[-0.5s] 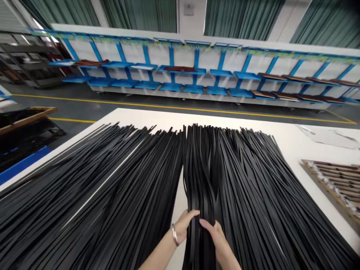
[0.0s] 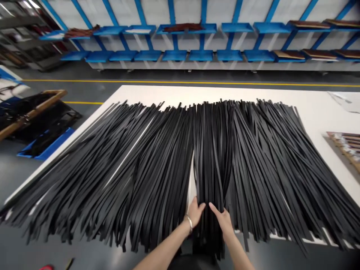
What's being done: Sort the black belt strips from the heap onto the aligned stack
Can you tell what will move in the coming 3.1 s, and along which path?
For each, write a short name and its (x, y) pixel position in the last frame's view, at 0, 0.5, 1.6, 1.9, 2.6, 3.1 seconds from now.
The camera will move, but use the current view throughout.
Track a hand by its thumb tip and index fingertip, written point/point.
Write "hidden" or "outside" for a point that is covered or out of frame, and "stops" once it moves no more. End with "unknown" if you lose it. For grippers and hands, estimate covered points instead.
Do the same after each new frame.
bundle of black belt strips: (210, 169) (209, 170) (210, 164) (210, 162) (200, 162) (205, 167)
wide pile of black belt strips: (121, 169) (104, 169) (112, 151) (115, 153) stops
left hand: (205, 204)/(203, 195) (184, 193)/(184, 191) (162, 134)/(167, 129) (166, 154)/(171, 149) (191, 184)/(188, 175) (194, 197)/(190, 183)
right hand: (211, 202)/(213, 202) (201, 202)/(218, 203) unknown

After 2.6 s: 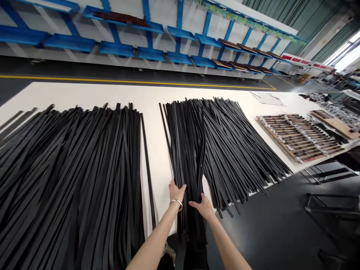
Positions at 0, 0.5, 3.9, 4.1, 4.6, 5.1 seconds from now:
bundle of black belt strips: (187, 161) (201, 164) hidden hidden hidden hidden
left hand: (185, 185)/(179, 179) (191, 196)/(183, 184) unknown
right hand: (195, 202)/(200, 195) (203, 180)/(207, 168) unknown

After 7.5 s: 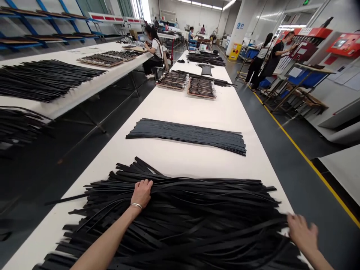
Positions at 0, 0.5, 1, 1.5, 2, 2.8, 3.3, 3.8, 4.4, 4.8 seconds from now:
loose heap of black belt strips: (183, 225) (175, 212) (178, 197) (185, 211) (191, 205) (180, 188) (182, 177) (187, 183) (185, 184) (180, 185)
left hand: (147, 191)/(153, 184) (151, 181)/(160, 172) (158, 172)/(157, 174) (182, 189)/(182, 173) (176, 190)/(178, 178) (163, 188)/(166, 174) (166, 164)/(168, 160) (162, 180)/(164, 172) (157, 174)/(156, 169) (146, 173)/(147, 164)
right hand: (287, 223)/(281, 204) (190, 195)/(193, 176) (207, 190)/(210, 180) (205, 191)/(207, 174) (216, 192)/(216, 179) (203, 194)/(206, 181) (214, 168)/(214, 162) (215, 185)/(216, 174) (217, 182)/(217, 173) (227, 189)/(225, 181)

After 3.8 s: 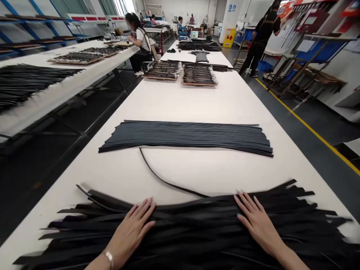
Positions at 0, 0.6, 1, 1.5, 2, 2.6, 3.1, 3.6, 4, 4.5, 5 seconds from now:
loose heap of black belt strips: (194, 236) (191, 245) (179, 259) (179, 259) (148, 245) stops
thin bunch of black belt strips: hidden hidden hidden hidden (181, 200) (182, 199) (182, 190) (188, 183) (174, 182) (171, 183) (171, 184)
left hand: (152, 218)/(155, 201) (143, 208)/(142, 197) (123, 209)/(126, 192) (163, 221)/(167, 199) (157, 204)/(160, 201) (160, 201)/(162, 198) (160, 191)/(162, 190) (171, 181)/(172, 183) (160, 212)/(160, 213) (151, 184)/(152, 183) (160, 203)/(161, 203)
right hand: (238, 211)/(235, 193) (240, 207)/(237, 190) (259, 217)/(250, 200) (239, 209)/(234, 193) (207, 203)/(205, 198) (202, 202)/(200, 201) (207, 193)/(203, 186) (210, 185)/(206, 176) (189, 183)/(187, 183) (187, 185)/(185, 187) (187, 185)/(186, 186)

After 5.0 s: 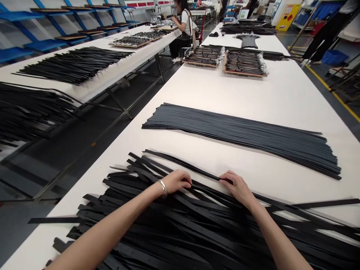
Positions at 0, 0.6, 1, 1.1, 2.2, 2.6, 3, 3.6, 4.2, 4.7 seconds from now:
thin bunch of black belt strips: (204, 173) (204, 173) (211, 176) (212, 176) (213, 177) (219, 176) (213, 178) (212, 177) (208, 171) (208, 172)
left hand: (192, 188)/(192, 188) (188, 185)/(193, 181) (206, 176)/(204, 177) (205, 174)/(204, 173) (200, 171)/(201, 170) (201, 170)/(200, 171) (200, 176)/(199, 173) (200, 178)/(198, 173) (145, 156)/(148, 156) (195, 210)/(196, 206)
right hand: (221, 179)/(219, 180) (221, 180)/(219, 180) (219, 180)/(217, 179) (219, 182)/(216, 179) (231, 190)/(226, 184) outside/(357, 220) (223, 194)/(218, 193) (226, 189)/(219, 186) (227, 180)/(221, 171) (227, 180)/(222, 172)

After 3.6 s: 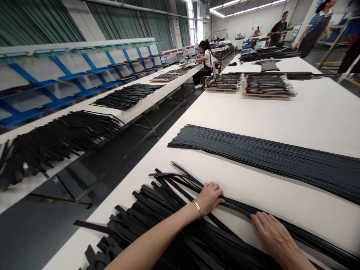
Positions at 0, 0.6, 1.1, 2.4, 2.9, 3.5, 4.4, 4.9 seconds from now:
thin bunch of black belt strips: (239, 205) (234, 198) (235, 199) (250, 208) (246, 204) (253, 208) (246, 205) (257, 214)
left hand: (225, 204)/(222, 198) (170, 172)/(172, 172) (221, 244)/(221, 240) (230, 197)/(231, 195) (229, 198)/(231, 196) (223, 202)/(236, 194) (219, 199)/(234, 193) (222, 201)/(235, 194)
right hand: (258, 225)/(249, 219) (260, 213)/(251, 200) (259, 213)/(252, 201) unknown

